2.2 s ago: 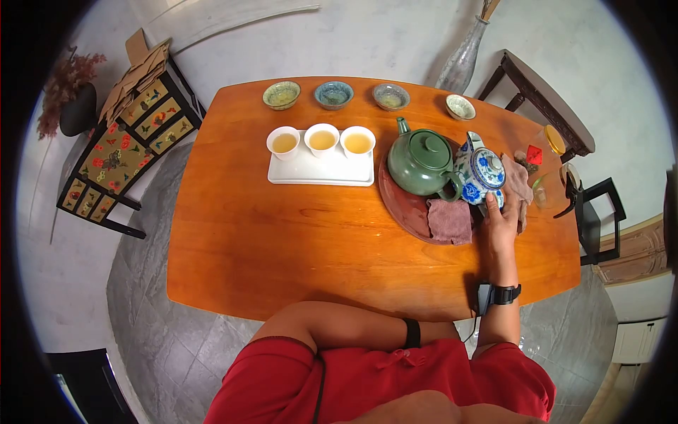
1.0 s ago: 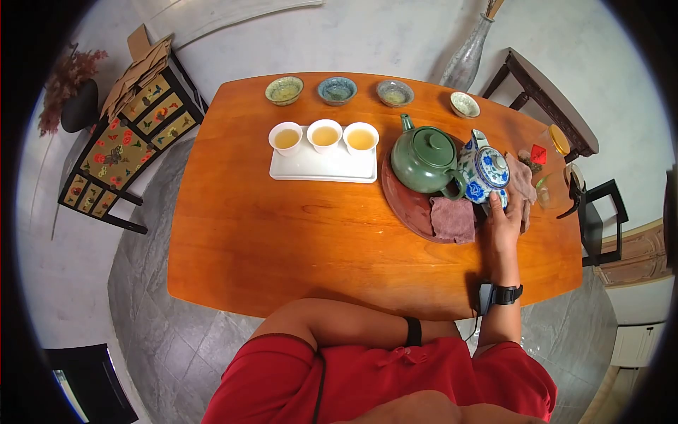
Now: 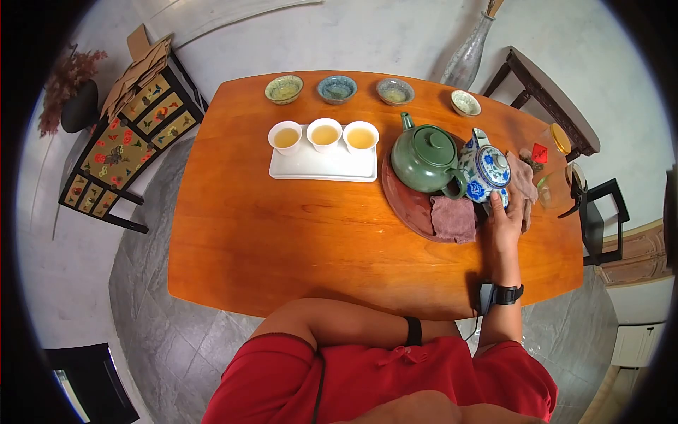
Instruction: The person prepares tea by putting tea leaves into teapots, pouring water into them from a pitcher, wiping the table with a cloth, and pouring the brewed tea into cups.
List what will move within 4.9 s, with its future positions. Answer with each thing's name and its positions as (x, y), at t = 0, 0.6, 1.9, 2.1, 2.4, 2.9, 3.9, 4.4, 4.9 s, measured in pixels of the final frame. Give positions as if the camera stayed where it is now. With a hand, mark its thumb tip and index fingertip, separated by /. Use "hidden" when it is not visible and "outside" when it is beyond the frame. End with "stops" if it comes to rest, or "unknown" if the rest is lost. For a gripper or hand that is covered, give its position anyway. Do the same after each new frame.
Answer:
blue and white floral teapot: (485, 172) (485, 171) (495, 171) (505, 150) (500, 129) (494, 123) (436, 94) (426, 71) (375, 76)

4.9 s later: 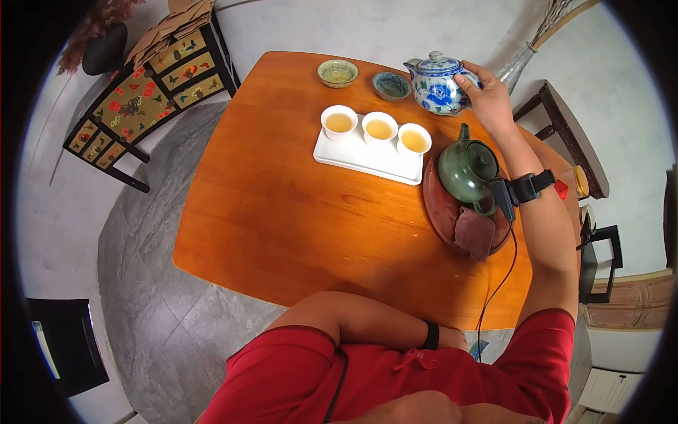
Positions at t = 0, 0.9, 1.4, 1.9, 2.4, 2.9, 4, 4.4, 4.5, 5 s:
blue and white floral teapot: (441, 85) (388, 62) (380, 63) (477, 123) (500, 183) (533, 191) (516, 203) (519, 194) (521, 195) (525, 192)
right hand: (455, 74)/(461, 64) (402, 47)/(413, 39) (393, 53)/(406, 43) (512, 130)/(516, 110) (528, 200)/(537, 175) (553, 214)/(562, 197) (518, 220)/(530, 214) (525, 210)/(537, 201) (525, 215)/(538, 204) (503, 215)/(515, 201)

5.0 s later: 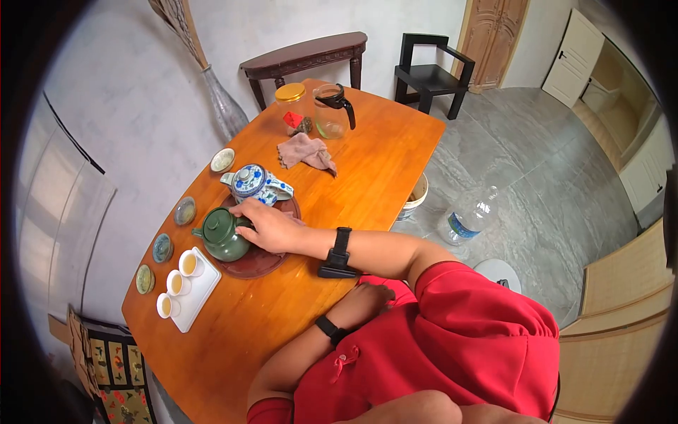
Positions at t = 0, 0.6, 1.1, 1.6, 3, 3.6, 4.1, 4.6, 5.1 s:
green teapot: (225, 234) (230, 232) (224, 230) (219, 242) (195, 250) (186, 264) (171, 275) (169, 292) (165, 286)
right hand: (238, 232)/(234, 214) (231, 227)/(239, 220) (218, 225)/(220, 220) (202, 242)/(203, 236) (176, 246)/(180, 241) (159, 263)/(161, 258) (149, 270)/(152, 265) (146, 292)/(147, 286) (147, 279)/(150, 274)

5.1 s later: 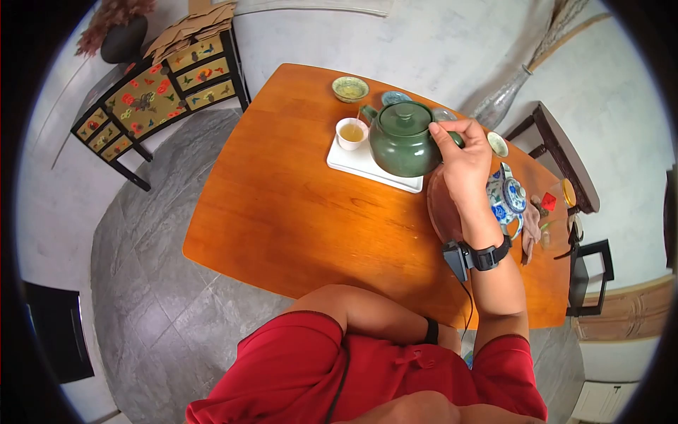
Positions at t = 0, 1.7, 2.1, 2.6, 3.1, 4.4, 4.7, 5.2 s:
green teapot: (406, 139) (465, 194) stops
left hand: (446, 363)/(444, 356) (447, 348)/(443, 351) (445, 342)/(441, 345) (437, 350)/(434, 353) (436, 346)/(434, 349) (435, 354)/(433, 358) (444, 365)/(442, 364) (388, 342)/(387, 345)
right hand: (431, 125)/(436, 127) (453, 246)/(457, 242) (403, 262)/(391, 259) (394, 292)/(380, 286) (394, 286)/(391, 288) (392, 283)/(383, 284) stops

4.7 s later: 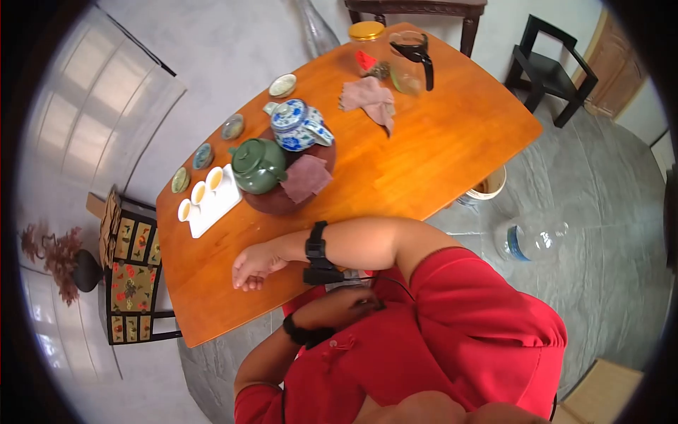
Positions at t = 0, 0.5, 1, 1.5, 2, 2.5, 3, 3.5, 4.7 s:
large clear plastic water jug with blue label: (531, 238) (531, 238) (531, 238) (531, 238) (531, 236) (527, 237) (492, 240) (483, 240) (534, 198)
left hand: (373, 308)/(377, 307) (259, 326)/(263, 328) (174, 321)/(163, 323) (177, 320)/(186, 329) (181, 324)/(185, 327) (183, 329)/(188, 331) (182, 328)/(181, 329) (184, 313)/(183, 304) (539, 166)/(520, 122)
right hand: (236, 282)/(238, 285) (241, 285)/(239, 288) (279, 280)/(290, 282) (552, 226)/(553, 225) (555, 229)/(571, 223) (546, 236)/(551, 238) (519, 236)/(521, 238) (499, 240)/(512, 231) (571, 207)/(590, 151)

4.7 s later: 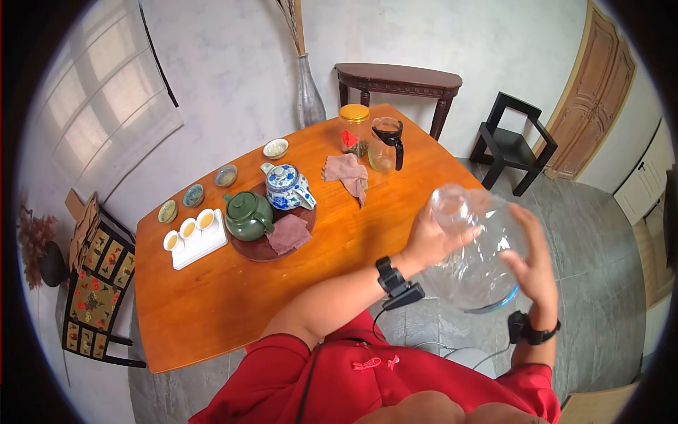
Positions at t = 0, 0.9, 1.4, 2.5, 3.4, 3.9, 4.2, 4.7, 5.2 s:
large clear plastic water jug with blue label: (474, 251) (482, 168) (478, 143) (434, 104) (386, 74) (397, 80) (389, 78) (408, 81) (482, 146)
left hand: (474, 227)/(462, 197) (408, 112)/(416, 120) (404, 120)/(428, 125) (391, 119)/(415, 115) (387, 116)/(409, 112) (391, 117)/(415, 117) (389, 115)/(413, 112) (392, 118)/(412, 114) (405, 123)/(424, 125)
right hand: (500, 252)/(516, 211) (582, 247)/(581, 225) (595, 232)/(611, 198) (593, 170)/(614, 112) (567, 109)/(578, 31) (574, 131)/(589, 48) (569, 139)/(586, 50) (570, 150)/(591, 64) (560, 273)/(607, 224)

